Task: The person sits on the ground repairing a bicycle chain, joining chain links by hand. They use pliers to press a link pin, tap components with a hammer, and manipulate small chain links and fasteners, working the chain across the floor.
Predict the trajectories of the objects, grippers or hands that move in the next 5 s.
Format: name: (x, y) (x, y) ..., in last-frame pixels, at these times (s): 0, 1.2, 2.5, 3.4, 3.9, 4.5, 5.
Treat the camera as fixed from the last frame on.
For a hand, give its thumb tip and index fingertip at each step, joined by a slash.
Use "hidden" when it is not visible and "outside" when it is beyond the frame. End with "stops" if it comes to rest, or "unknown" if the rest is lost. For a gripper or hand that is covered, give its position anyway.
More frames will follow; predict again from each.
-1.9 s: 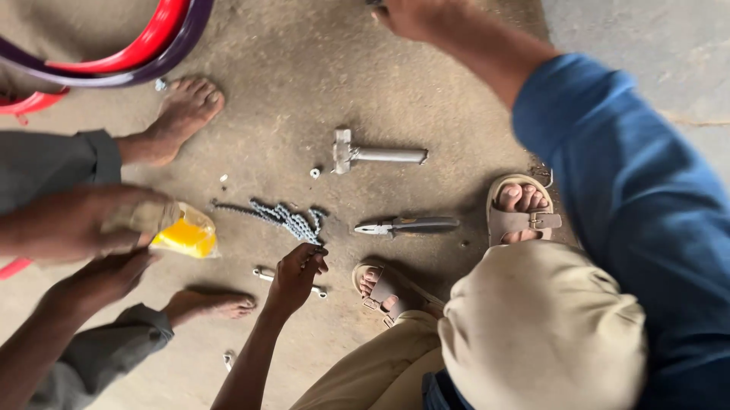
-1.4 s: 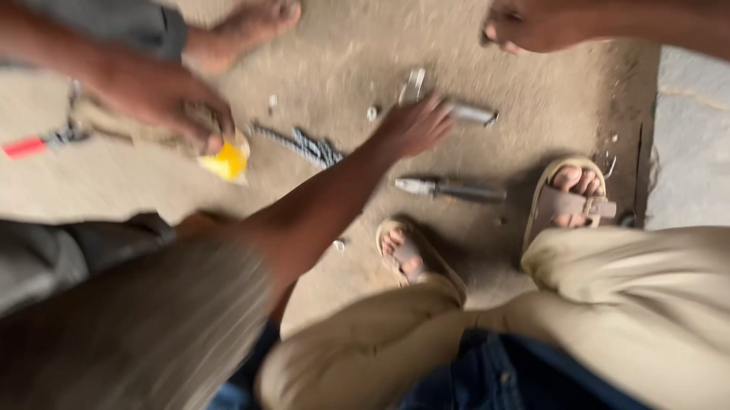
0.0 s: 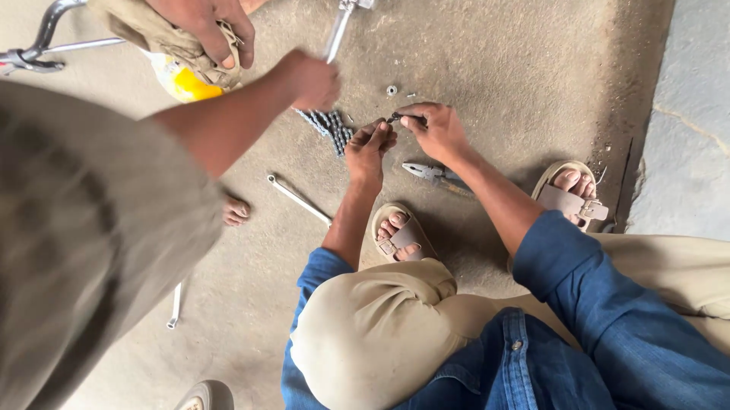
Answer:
short bicycle chain segment: (396, 116) (394, 111) (390, 102) (401, 96) (396, 95) (367, 99) (367, 99)
small dark chain link: (387, 121) (388, 115) hidden hidden hidden (408, 120) (406, 133)
left hand: (383, 126)/(384, 123) (385, 119)/(390, 114) (388, 104)/(390, 104) (395, 106)/(390, 102) (398, 105)/(390, 95) (401, 143)/(395, 123) (400, 138)/(403, 132)
right hand: (401, 121)/(399, 113) (407, 115)/(404, 103) (405, 103)/(408, 99) (423, 108)/(427, 94) (416, 101)/(424, 84) (408, 127)/(419, 123) (405, 133)/(409, 124)

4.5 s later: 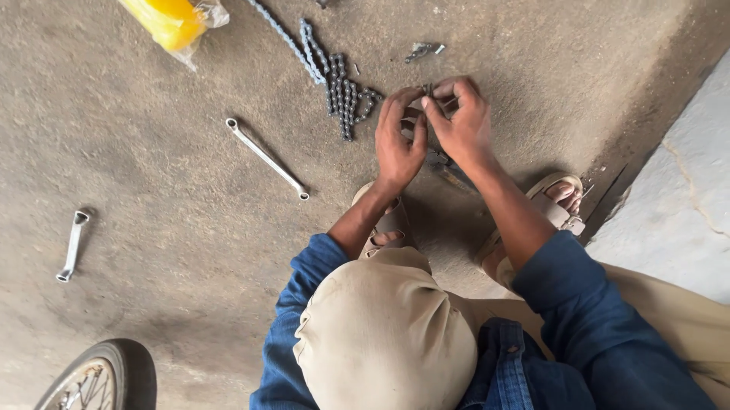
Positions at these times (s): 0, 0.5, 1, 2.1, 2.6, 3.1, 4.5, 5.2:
short bicycle chain segment: (420, 51) (420, 51) (420, 51) (420, 51) (420, 51) (420, 51) (413, 66) (407, 68)
small dark chain link: (427, 91) (418, 105) (415, 79) (424, 104) (405, 117) (405, 117) hidden hidden
left hand: (419, 115)/(418, 92) (410, 109)/(413, 103) (413, 86)/(414, 84) (424, 104)/(424, 101) unknown
right hand: (426, 99)/(439, 96) (423, 105)/(429, 96) (442, 91)/(443, 87) (448, 79)/(449, 77) (453, 74)/(454, 73) (457, 78)/(456, 78) (435, 72)/(436, 63) (440, 72)/(436, 62)

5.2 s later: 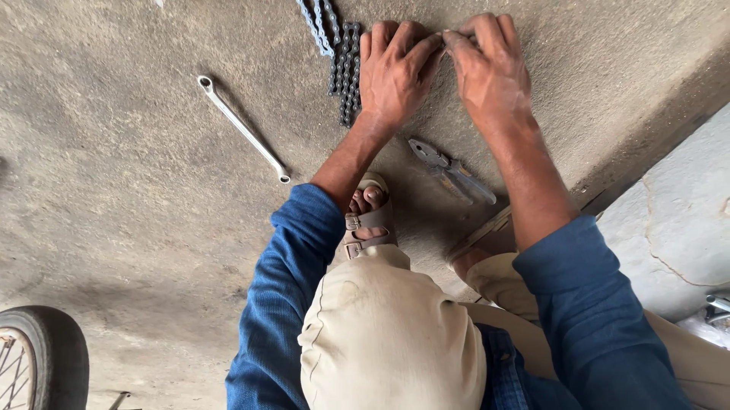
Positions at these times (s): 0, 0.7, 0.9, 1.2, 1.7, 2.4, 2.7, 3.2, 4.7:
right hand: (454, 53)/(453, 40) (454, 49)/(455, 43) (455, 48)/(456, 43) (458, 51)/(459, 35) (480, 49)/(478, 42) (455, 42)/(455, 38) (448, 51)/(448, 43) (453, 54)/(450, 49) (453, 58)/(453, 39)

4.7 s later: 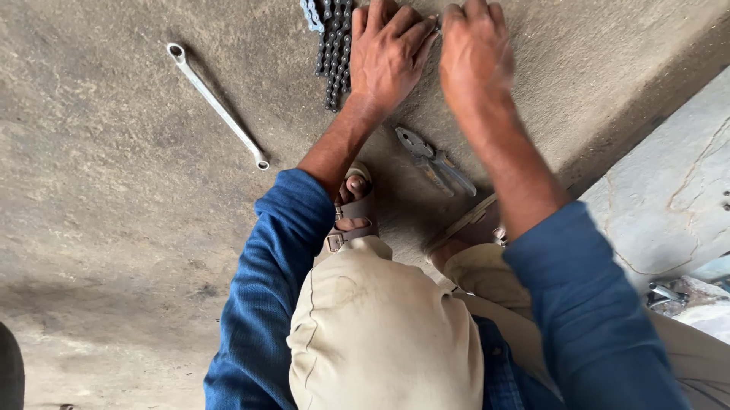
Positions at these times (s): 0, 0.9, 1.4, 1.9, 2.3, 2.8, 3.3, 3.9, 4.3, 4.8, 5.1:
dark-handled pliers: (433, 159) (433, 159) (433, 159) (433, 159) (433, 159) (433, 159) (433, 159) (489, 162) (541, 151) (529, 141) (531, 145)
short bicycle chain segment: (438, 27) (462, 46) (463, 73) (474, 76) (470, 83) (461, 77) (450, 62) (454, 61) (466, 75) (469, 96) (464, 114)
left hand: (433, 34)/(430, 17) (451, 50)/(449, 33) (463, 80)/(464, 60) (468, 80)/(463, 78) (463, 80)/(460, 88) (457, 79)/(458, 85) (447, 80)/(446, 64) (451, 87)/(447, 67) (452, 95)/(460, 79) (461, 115)/(470, 96) (457, 112)/(459, 112)
right hand: (454, 41)/(457, 20) (493, 50)/(489, 44) (476, 76)/(472, 87) (491, 66)/(483, 85) (483, 81)/(478, 87) (481, 75)/(469, 88) (425, 165)/(442, 141) (480, 172)/(483, 166) (542, 223)/(537, 197) (558, 195)/(557, 158) (567, 186)/(557, 159)

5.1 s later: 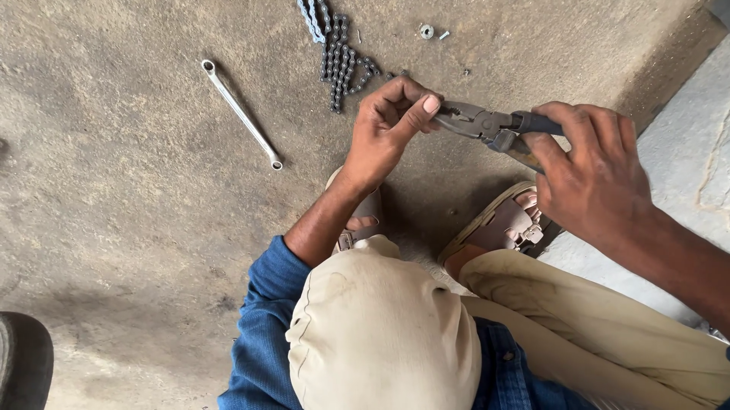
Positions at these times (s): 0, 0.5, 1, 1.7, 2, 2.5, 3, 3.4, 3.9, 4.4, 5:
dark-handled pliers: (506, 129) (499, 124) (498, 127) (511, 131) (504, 133) (475, 141) (486, 144) stops
short bicycle chain segment: (440, 107) (431, 102) (432, 98) (426, 103) (415, 113) (412, 129) (419, 99) (446, 56) (437, 49) (453, 48) (450, 58)
left hand: (430, 105)/(435, 105) (418, 98)/(437, 84) (423, 98)/(439, 85) (419, 94)/(435, 86) (411, 90)/(428, 91) (409, 86)/(426, 88) (415, 99)/(421, 70) (432, 61)/(432, 51) (428, 45)/(429, 46) (438, 47)/(444, 50) (435, 54)/(445, 57)
right hand: (550, 165)/(536, 140) (544, 155)/(535, 134) (544, 182)/(533, 140) (532, 162)/(536, 150) (530, 158)/(542, 147) (516, 172)/(512, 154) (451, 125)/(455, 86) (464, 65)/(463, 63) (487, 26)/(489, 27) (463, 56)/(461, 45) (466, 57)/(462, 53)

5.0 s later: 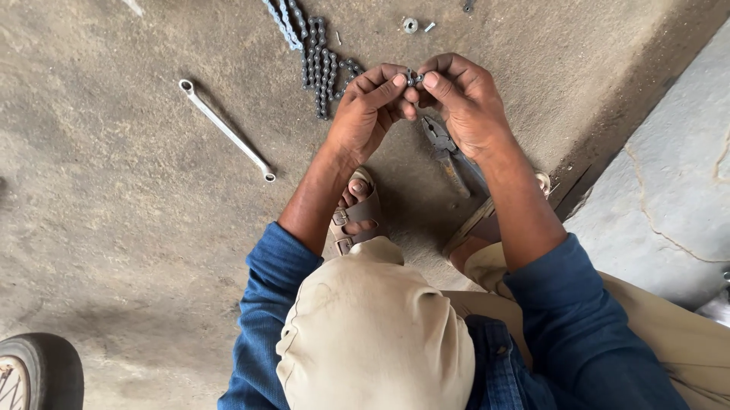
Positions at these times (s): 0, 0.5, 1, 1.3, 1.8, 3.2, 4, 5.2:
metal hammer: hidden hidden hidden hidden hidden hidden (457, 57) (470, 48)
short bicycle chain segment: (414, 79) (415, 77) (418, 76) (412, 74) (410, 34) (399, 36) (403, 26) (408, 27)
left hand: (399, 76)/(410, 78) (409, 89)/(412, 76) (415, 88)/(409, 88) (410, 81)/(408, 90) (402, 37)/(397, 31) (395, 48)/(392, 32) (394, 43)/(395, 25) (398, 40)/(399, 31)
right hand: (428, 76)/(424, 73) (430, 75)/(426, 76) (429, 76)/(424, 77) (421, 75)/(418, 74) (450, 65)/(452, 62) outside (448, 76)/(447, 73) (458, 71)/(472, 54)

